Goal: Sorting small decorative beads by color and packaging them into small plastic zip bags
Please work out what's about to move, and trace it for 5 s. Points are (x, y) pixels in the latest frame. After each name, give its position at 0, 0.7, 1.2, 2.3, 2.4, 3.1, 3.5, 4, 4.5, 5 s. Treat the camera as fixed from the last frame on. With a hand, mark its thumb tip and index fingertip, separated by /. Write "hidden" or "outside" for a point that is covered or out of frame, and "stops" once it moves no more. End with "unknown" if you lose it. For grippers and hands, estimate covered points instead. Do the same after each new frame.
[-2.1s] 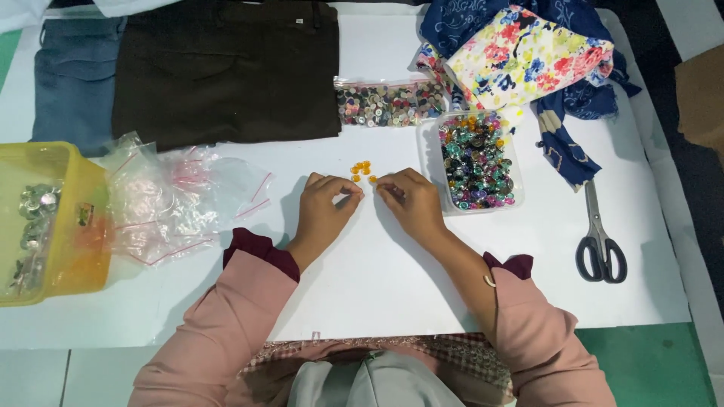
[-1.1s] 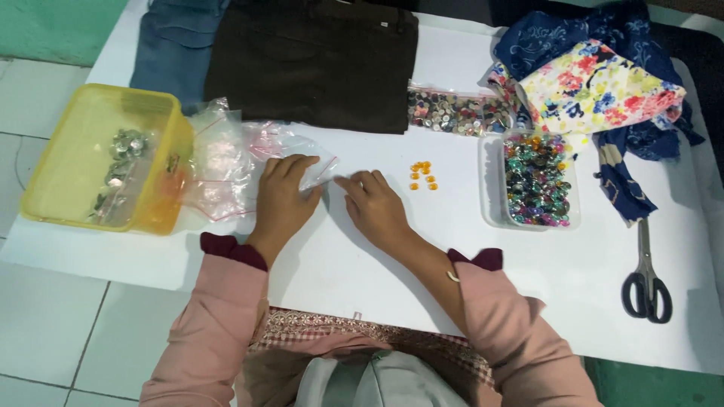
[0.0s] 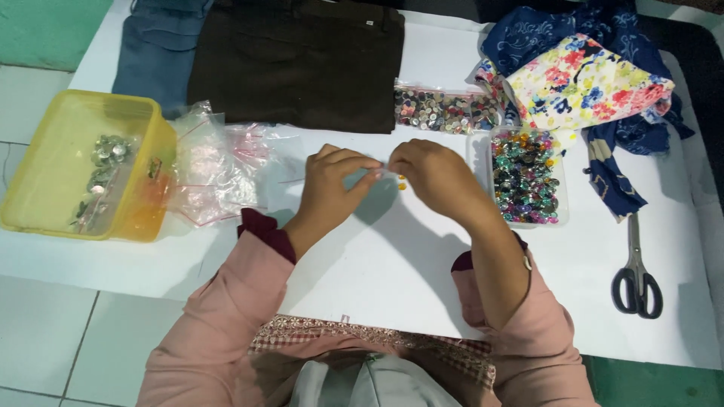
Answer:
small clear zip bag: (382, 170) (406, 161) (400, 163) (392, 158) stops
orange bead: (405, 169) (405, 169) (405, 169) (405, 169) (405, 169) (405, 169) (405, 169) (405, 169) (407, 154) (411, 137)
left hand: (375, 174)/(381, 169) (398, 162)/(395, 164) (417, 183)/(411, 137) (408, 168)/(395, 136) (408, 168)/(395, 136) (404, 167)/(388, 140) (406, 163)/(392, 134) stops
right hand: (397, 167)/(393, 164) (415, 164)/(411, 158) (413, 172)/(404, 163) (412, 170)/(407, 159) (412, 169)/(407, 158) (397, 144)/(398, 131) (421, 142)/(418, 132) (423, 167)/(416, 161) (411, 168)/(406, 162) (412, 140)/(411, 128)

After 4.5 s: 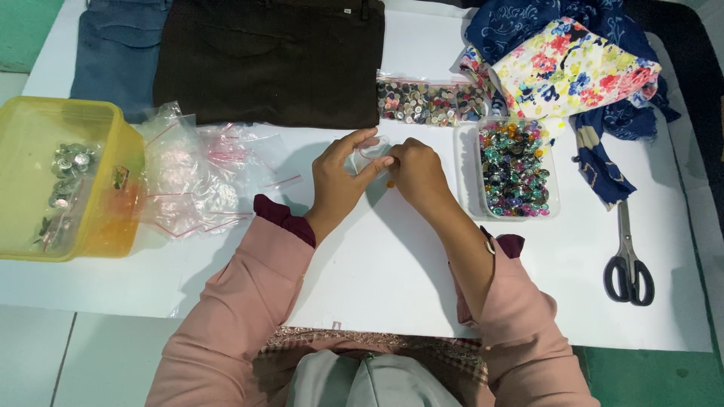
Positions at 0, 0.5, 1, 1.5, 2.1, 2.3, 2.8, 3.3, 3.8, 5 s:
orange bead: (392, 153) (393, 133) hidden hidden hidden hidden hidden hidden hidden hidden
orange bead: (393, 175) (393, 175) (393, 175) (393, 175) (408, 138) (392, 134) hidden hidden hidden hidden
orange bead: (390, 184) (390, 184) (390, 184) (390, 184) (390, 184) (390, 184) (390, 184) (393, 184) (404, 143) hidden
left hand: (391, 161)/(374, 132) (393, 161)/(374, 130) (392, 164)/(376, 134) (392, 163)/(376, 133) (393, 164)/(376, 133) (395, 165)/(378, 134) (395, 165)/(380, 134) (393, 162)/(379, 133) (393, 162)/(371, 120) (381, 176)/(375, 168)
right hand: (396, 164)/(391, 158) (394, 136)/(393, 124) (390, 143)/(390, 134) (409, 174)/(398, 166) (409, 145)/(407, 132) (388, 142)/(394, 127) (399, 142)/(403, 130) (393, 194)/(394, 172) (404, 153)/(403, 138) (379, 150)/(391, 118)

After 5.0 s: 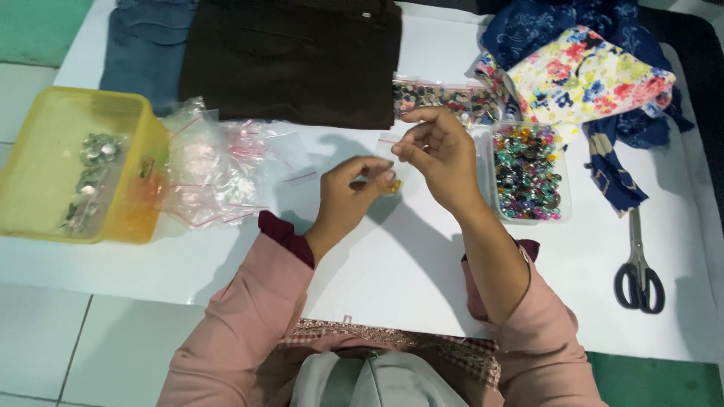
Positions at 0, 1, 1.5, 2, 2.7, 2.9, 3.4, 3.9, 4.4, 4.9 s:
small clear zip bag: (390, 164) (72, 191) hidden hidden hidden hidden hidden hidden hidden hidden
left hand: (393, 174)/(388, 167) (12, 287)/outside (55, 253)/(53, 248) (84, 254)/(91, 262) (274, 182)/(264, 167) (381, 183)/(378, 164) (499, 186)/(505, 168) (524, 168)/(529, 144) (523, 152)/(534, 139) (543, 144)/(545, 132)
right hand: (393, 148)/(405, 117) (68, 190)/(37, 168) (111, 245)/(53, 206) (117, 242)/(119, 244) (297, 201)/(289, 194) (397, 194)/(390, 184) (556, 171)/(550, 156) (555, 168)/(541, 156) (543, 149)/(540, 134) (550, 143)/(549, 136)

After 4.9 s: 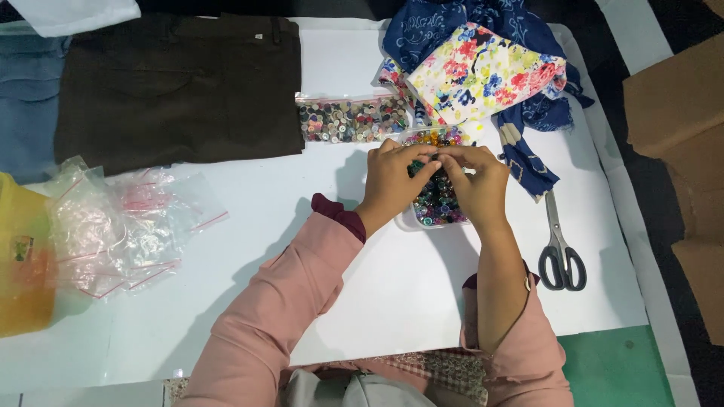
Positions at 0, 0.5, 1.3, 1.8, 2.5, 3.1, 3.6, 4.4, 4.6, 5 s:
left hand: (436, 163)/(436, 151) (424, 161)/(425, 154) (368, 169)/(372, 163) (337, 172)/(341, 171) (396, 179)/(397, 171) (408, 178)/(407, 173) (405, 169)/(409, 159) (330, 186)/(332, 181) (332, 185)/(335, 180) (331, 182)/(332, 172)
right hand: (444, 159)/(441, 154) (449, 163)/(443, 148) (440, 156)/(441, 154) (358, 173)/(360, 175) (449, 147)/(449, 144) (436, 158)/(438, 151) (433, 147)/(435, 143) (354, 185)/(350, 181) (355, 187)/(351, 183) (354, 184)/(351, 176)

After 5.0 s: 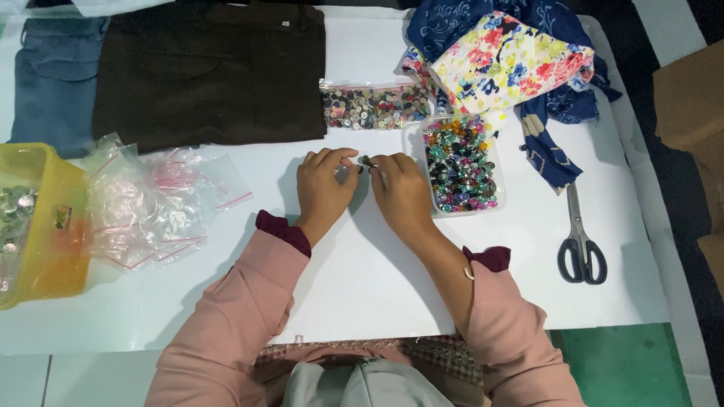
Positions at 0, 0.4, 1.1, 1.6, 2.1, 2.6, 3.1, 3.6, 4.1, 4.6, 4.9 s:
left hand: (355, 168)/(356, 158) (406, 179)/(410, 167) (439, 169)/(445, 157) (452, 186)/(451, 174) (452, 179)/(450, 174) (456, 172)/(458, 167) (454, 170)/(462, 167) (410, 171)/(412, 169) (353, 182)/(353, 182) (362, 184)/(360, 181) (360, 181)/(359, 181)
right hand: (378, 170)/(375, 162) (471, 151)/(468, 140) (465, 186)/(466, 165) (475, 171)/(474, 152) (473, 191)/(472, 177) (478, 154)/(471, 146) (477, 156)/(477, 152) (468, 137)/(470, 136) (377, 179)/(373, 176) (378, 175)/(376, 170) (378, 175)/(377, 170)

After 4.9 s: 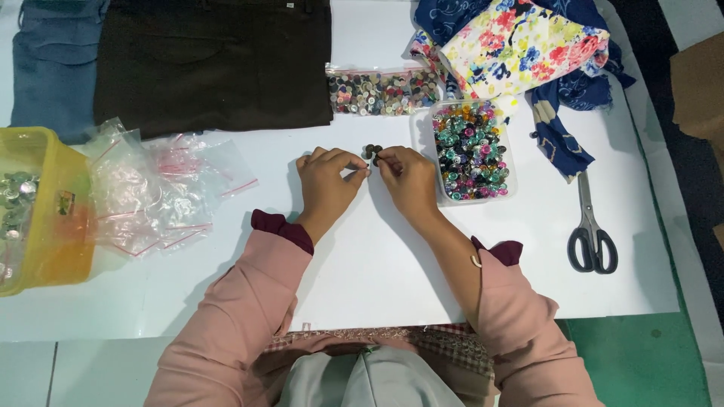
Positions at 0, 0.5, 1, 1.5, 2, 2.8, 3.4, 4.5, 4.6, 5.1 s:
left hand: (364, 169)/(363, 168) (357, 161)/(364, 164) (418, 178)/(423, 172) (458, 176)/(458, 171) (456, 171)/(458, 167) (459, 176)/(462, 168) (468, 170)/(470, 175) (360, 167)/(361, 166) (354, 171)/(354, 168) (360, 175)/(360, 171)
right hand: (383, 163)/(381, 157) (420, 142)/(417, 137) (486, 167)/(485, 155) (485, 176)/(486, 160) (482, 164)/(483, 151) (483, 150)/(479, 142) (481, 146)/(484, 141) (375, 172)/(376, 169) stops

